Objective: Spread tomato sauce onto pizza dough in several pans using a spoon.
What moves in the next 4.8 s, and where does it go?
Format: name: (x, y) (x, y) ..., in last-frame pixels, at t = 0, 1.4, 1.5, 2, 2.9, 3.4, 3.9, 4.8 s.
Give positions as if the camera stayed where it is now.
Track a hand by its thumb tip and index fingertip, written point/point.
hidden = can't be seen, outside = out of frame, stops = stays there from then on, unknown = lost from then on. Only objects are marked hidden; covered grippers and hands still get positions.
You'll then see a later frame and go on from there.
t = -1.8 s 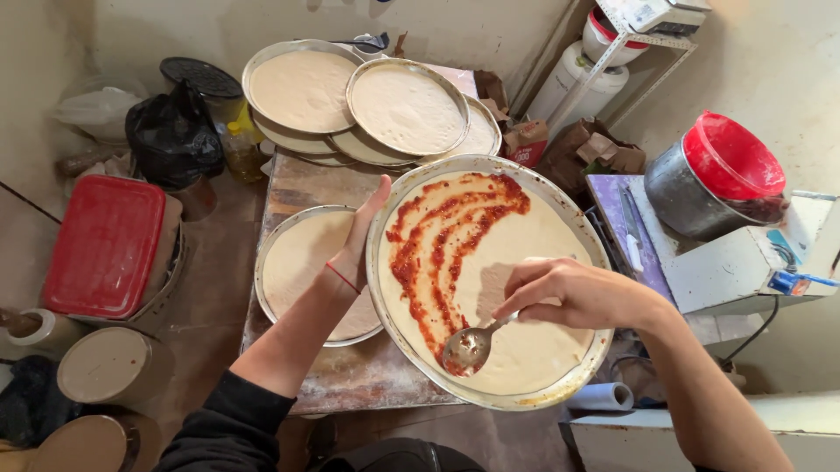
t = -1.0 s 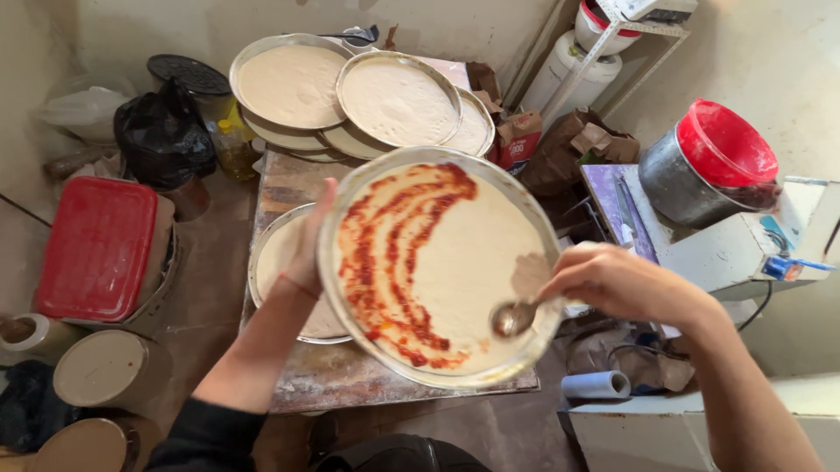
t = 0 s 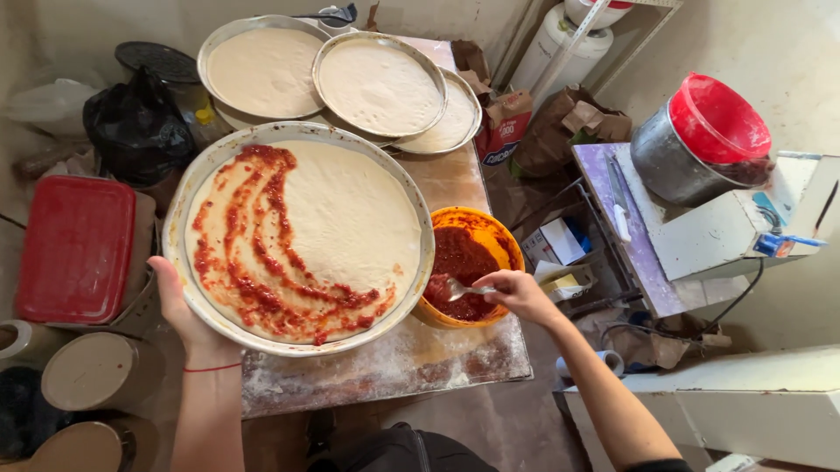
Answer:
round metal pan of pizza dough: (298, 237) (420, 330) (419, 329) (377, 265) (369, 242) (380, 262) (391, 277) (390, 289)
metal spoon: (470, 290) (450, 203) (454, 205) (486, 288) (464, 304) (473, 220) (458, 203) (447, 252)
left hand: (146, 262)/(204, 215) (281, 258)/(347, 257) (280, 258)/(345, 257) (224, 260)/(296, 232) (228, 270)/(288, 230) (233, 271)/(298, 237) (240, 268)/(304, 240) (244, 256)/(311, 240)
right hand: (486, 298)/(476, 285) (493, 200)/(470, 189) (502, 201)/(473, 191) (540, 306)/(510, 291) (503, 324)/(485, 305) (505, 251)/(492, 227) (498, 223)/(483, 207) (512, 257)/(472, 242)

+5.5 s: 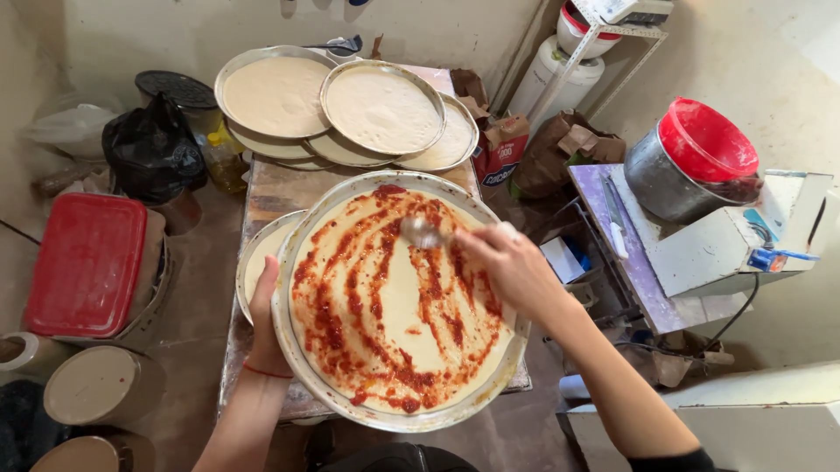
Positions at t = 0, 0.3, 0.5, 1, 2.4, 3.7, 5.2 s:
round metal pan of pizza dough: (400, 300) (365, 274) (310, 260) (304, 260) (396, 295) (384, 290) outside
metal spoon: (436, 236) (452, 312) (494, 262) (487, 283) (423, 294) (444, 214) outside
left hand: (267, 258)/(329, 248) (235, 260)/(289, 238) (181, 271)/(232, 240) (167, 279)/(217, 242) (268, 262)/(328, 249) (261, 286)/(307, 266) outside
right hand: (478, 261)/(454, 237) (504, 311)/(470, 299) (527, 275)/(502, 264) (508, 289)/(495, 281) (478, 288)/(441, 278) (477, 236)/(455, 217) (34, 334)/outside

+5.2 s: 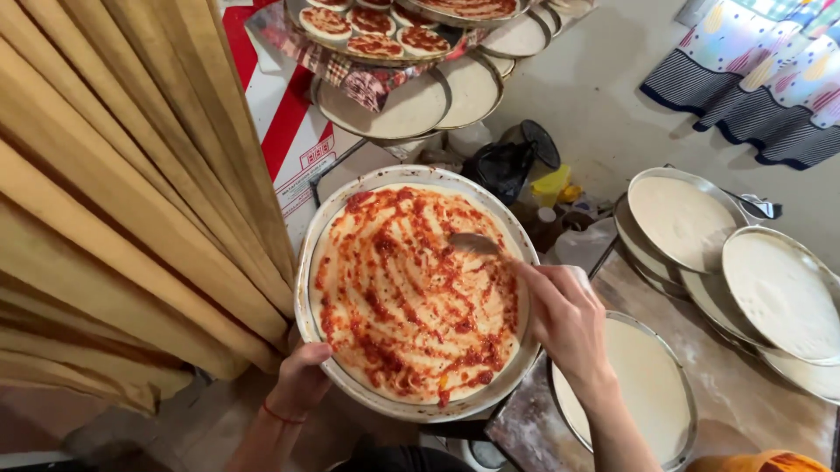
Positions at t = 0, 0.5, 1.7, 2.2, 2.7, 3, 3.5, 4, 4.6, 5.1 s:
round metal pan of pizza dough: (419, 292) (418, 226) outside outside outside outside outside outside hidden hidden
round metal pan of pizza dough: (514, 34) (514, 34) (514, 34) (514, 34) (514, 34) (502, 45) (592, 32) (744, 166) (765, 440) (778, 398)
metal spoon: (491, 252) (539, 154) (733, 238) (683, 147) (647, 112) (644, 147) (669, 178) (759, 368) outside outside
left hand: (324, 350)/(351, 316) (319, 272)/(353, 251) (593, 22)/(592, 12) (533, 5)/outside (506, 71)/(515, 82) (496, 90)/(495, 90) (567, 131)/(567, 127) (624, 230)/(642, 231) (604, 340)/(627, 355) (596, 299)/(609, 306)
right hand: (526, 296)/(510, 268) (573, 193)/(566, 167) (725, 271)/(738, 264) (688, 168)/(697, 155) (658, 134)/(664, 120) (655, 167)/(660, 156) (675, 203)/(688, 189) (740, 397)/(772, 395) outside outside

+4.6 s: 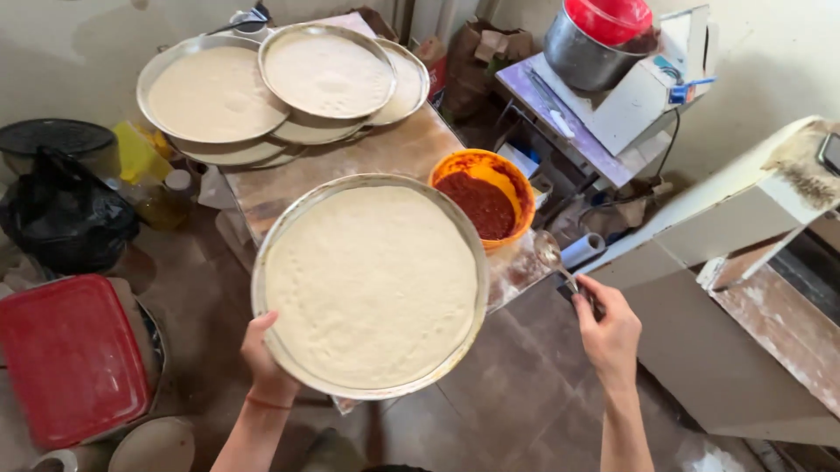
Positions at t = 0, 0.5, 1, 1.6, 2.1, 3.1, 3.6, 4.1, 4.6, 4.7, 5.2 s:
round metal pan of pizza dough: (370, 285) (357, 230) (343, 199) (358, 204) (365, 219) (367, 225) (378, 218) (482, 179) (542, 190) (544, 192) (562, 178)
metal spoon: (559, 265) (513, 199) (483, 205) (470, 197) (465, 237) (479, 205) (469, 220) (488, 190) (477, 208) (461, 206) (448, 190)
left hand: (270, 313)/(304, 283) (210, 314)/(246, 277) (207, 311)/(241, 271) (214, 329)/(233, 284) (218, 347)/(234, 297) (216, 349)/(235, 299) (224, 337)/(241, 290) (332, 252)/(352, 234) (377, 247)/(419, 227) (380, 247)/(421, 227) (386, 223)/(428, 206)
right hand: (575, 295)/(582, 275) (529, 214)/(524, 206) (486, 210)/(480, 203) (486, 202)/(484, 201) (479, 240)/(464, 244) (500, 206)/(485, 205) (497, 221)/(482, 215) (523, 193)/(504, 183) (519, 198)/(497, 191) (507, 197)/(485, 190) (489, 193)/(473, 186)

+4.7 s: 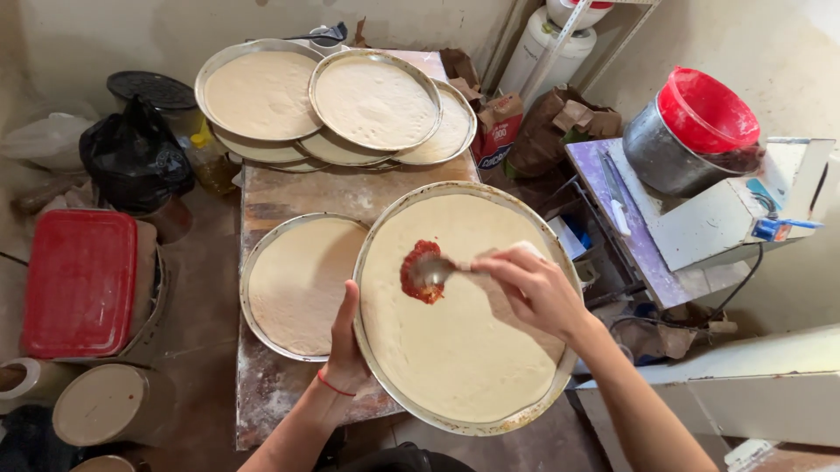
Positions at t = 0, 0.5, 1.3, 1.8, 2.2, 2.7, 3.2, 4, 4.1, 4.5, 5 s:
round metal pan of pizza dough: (466, 308) (476, 301) (489, 298) (482, 280) (485, 283) (490, 286) (475, 295) (299, 238) (280, 239) (297, 248) (370, 261)
metal spoon: (449, 269) (442, 248) (426, 281) (451, 249) (465, 233) (445, 317) (503, 202) (509, 262) (503, 261) (492, 276) (541, 252)
left hand: (348, 283)/(405, 275) (358, 262)/(416, 257) (371, 222)/(428, 225) (360, 194)/(419, 204) (368, 190)/(427, 202) (379, 191)/(433, 204) (366, 203)/(420, 214) (158, 247)/(219, 211) (135, 263)/(196, 217) (155, 269)/(213, 227) (247, 249)/(303, 225)
right hand: (503, 276)/(478, 261) (483, 265)/(469, 252) (472, 286)/(452, 275) (504, 260)/(481, 249) (512, 242)/(487, 228) (488, 298)/(464, 294) (535, 219)/(524, 203) (542, 259)/(524, 256) (525, 261)/(513, 259) (507, 282)/(497, 272) (570, 266)/(559, 251)

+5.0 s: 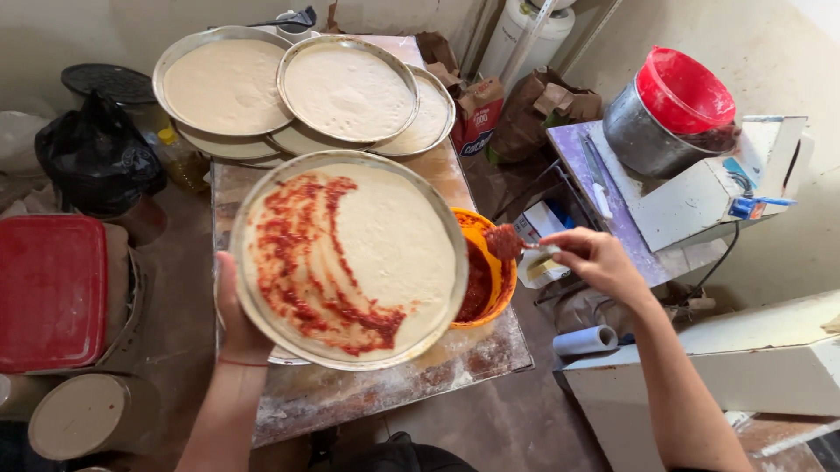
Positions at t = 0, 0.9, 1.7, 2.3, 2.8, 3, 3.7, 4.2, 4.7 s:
round metal pan of pizza dough: (348, 260) (410, 318) (380, 276) (372, 268) (347, 240) (353, 246) (376, 270) (382, 287) (367, 277)
metal spoon: (522, 244) (477, 213) (494, 259) (458, 223) (436, 309) (466, 255) (436, 211) (425, 235) (426, 318)
left hand: (216, 253)/(276, 225) (268, 256)/(341, 253) (231, 260)/(298, 236) (225, 261)/(288, 232) (213, 262)/(266, 222) (219, 262)/(277, 225) (236, 260)/(294, 232) (237, 257)/(302, 238) (228, 252)/(291, 230)
right hand: (552, 257)/(540, 243) (516, 212)/(501, 202) (543, 264)/(520, 254) (505, 240)/(483, 221) (479, 327)/(462, 308) (499, 281)/(486, 259) (480, 227)/(463, 209) (465, 241)/(448, 231) (471, 299)/(444, 290)

